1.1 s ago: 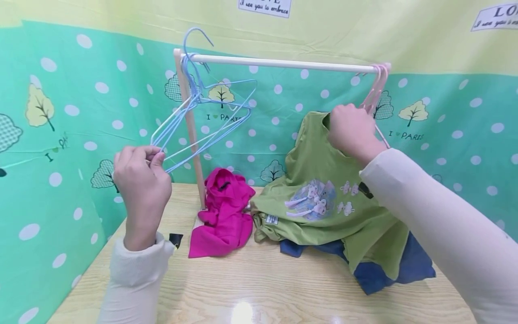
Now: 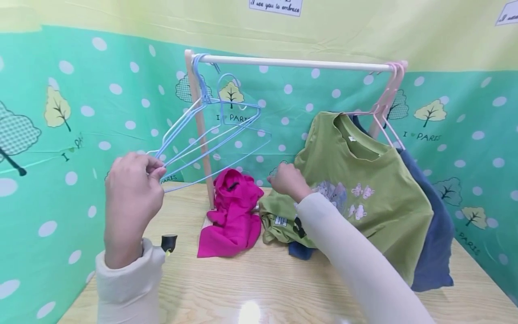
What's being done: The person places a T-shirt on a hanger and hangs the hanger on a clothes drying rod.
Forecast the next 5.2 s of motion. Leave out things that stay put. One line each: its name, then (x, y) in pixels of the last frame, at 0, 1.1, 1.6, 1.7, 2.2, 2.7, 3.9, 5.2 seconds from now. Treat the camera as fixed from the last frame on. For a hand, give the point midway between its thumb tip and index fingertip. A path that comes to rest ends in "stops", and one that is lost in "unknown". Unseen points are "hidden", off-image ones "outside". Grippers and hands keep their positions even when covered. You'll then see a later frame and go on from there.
light blue wire hanger: (215, 153) (215, 167) (216, 170) (216, 169) (214, 173) (212, 178) (217, 185) (231, 185)
magenta T-shirt: (232, 215) (231, 215) (241, 211) (244, 210) (249, 221) stops
left hand: (156, 171) (154, 180) (152, 181) (151, 181) (147, 183) (141, 187) (146, 192) (169, 193)
right hand: (269, 182) (245, 193) (276, 191) (282, 193) (288, 220) (271, 192) (277, 183) (286, 172)

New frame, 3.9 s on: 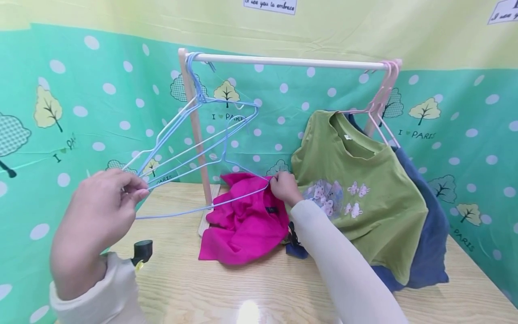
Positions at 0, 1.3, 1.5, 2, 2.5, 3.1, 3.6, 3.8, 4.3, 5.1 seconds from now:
light blue wire hanger: (212, 185) (227, 185) (233, 183) (227, 177) (226, 180) (230, 188) (233, 185) (227, 183) (225, 182) (233, 169)
left hand: (141, 193) (164, 194) (172, 195) (165, 191) (164, 196) (175, 201) (174, 200) (166, 198) (161, 196) (173, 187)
right hand: (273, 183) (282, 171) (279, 173) (275, 172) (276, 179) (280, 181) (267, 176) (266, 175) (268, 172) (268, 144)

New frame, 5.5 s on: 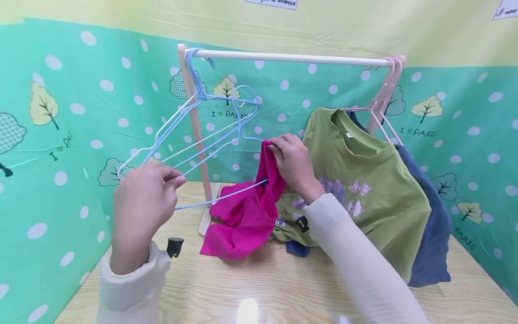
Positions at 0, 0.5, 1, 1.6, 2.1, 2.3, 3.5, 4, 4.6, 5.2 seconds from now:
light blue wire hanger: (232, 167) (227, 167) (227, 167) (229, 169) (242, 168) (240, 167) (254, 166) (254, 166) (258, 165) (266, 165)
magenta T-shirt: (248, 211) (248, 211) (250, 212) (250, 213) (245, 211) (246, 210) (245, 210) (251, 210) (254, 202) (252, 208)
left hand: (175, 180) (163, 176) (163, 178) (165, 175) (183, 175) (181, 175) (200, 166) (250, 190) (269, 215) (242, 213)
right hand: (267, 143) (276, 152) (280, 152) (275, 156) (271, 147) (275, 148) (269, 142) (271, 144) (274, 144) (283, 147)

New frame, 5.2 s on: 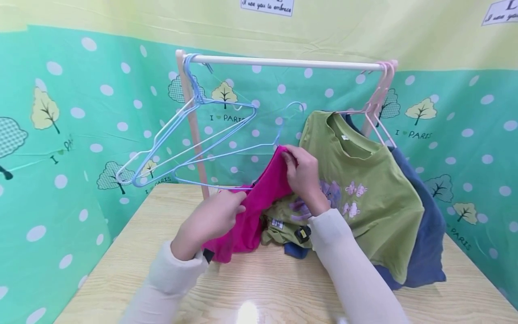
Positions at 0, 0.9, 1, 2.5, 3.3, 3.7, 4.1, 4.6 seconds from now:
light blue wire hanger: (263, 167) (277, 171) (277, 171) (277, 177) (278, 183) (277, 186) (278, 183) (276, 174)
magenta T-shirt: (249, 209) (245, 203) (244, 203) (231, 201) (232, 209) (231, 212) (232, 205) (238, 187)
left hand: (240, 214) (231, 193) (230, 191) (213, 171) (216, 194) (220, 200) (222, 178) (196, 161)
right hand: (280, 149) (292, 163) (293, 164) (296, 166) (296, 169) (291, 171) (294, 170) (300, 164)

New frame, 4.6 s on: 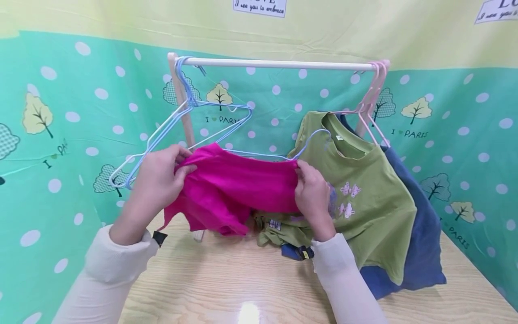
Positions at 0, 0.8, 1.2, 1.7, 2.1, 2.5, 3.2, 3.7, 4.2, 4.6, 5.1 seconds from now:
light blue wire hanger: (270, 176) (267, 180) (260, 185) (255, 177) (243, 167) (234, 159) (235, 163) (248, 158) stops
magenta T-shirt: (231, 189) (231, 195) (236, 199) (230, 193) (226, 188) (221, 186) (224, 188) (229, 186) (226, 188) (229, 188) (234, 189)
left hand: (189, 163) (198, 163) (210, 170) (199, 159) (181, 148) (171, 143) (177, 146) (172, 152) (162, 157) (178, 161) (195, 152)
right hand: (294, 165) (284, 169) (273, 170) (274, 171) (282, 171) (294, 167) (289, 170) (303, 163) stops

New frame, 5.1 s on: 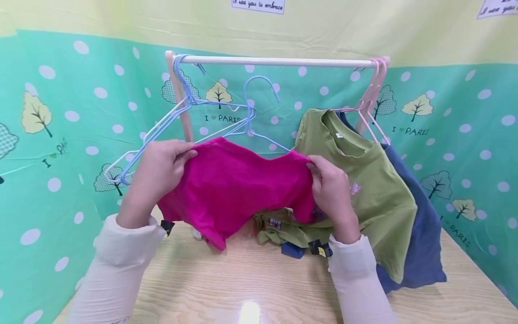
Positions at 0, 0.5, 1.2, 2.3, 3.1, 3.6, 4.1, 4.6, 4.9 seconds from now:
light blue wire hanger: (246, 158) (251, 168) (264, 181) (267, 182) (266, 184) (266, 186) stops
magenta T-shirt: (233, 188) (237, 194) (241, 203) (245, 206) (245, 208) (246, 209) (246, 210) (245, 213) (244, 214)
left hand: (193, 151) (199, 156) (211, 169) (215, 171) (212, 173) (214, 175) (214, 176) (214, 181) (212, 183)
right hand: (306, 162) (292, 163) (284, 167) (290, 167) (285, 168) (267, 175) (265, 169) stops

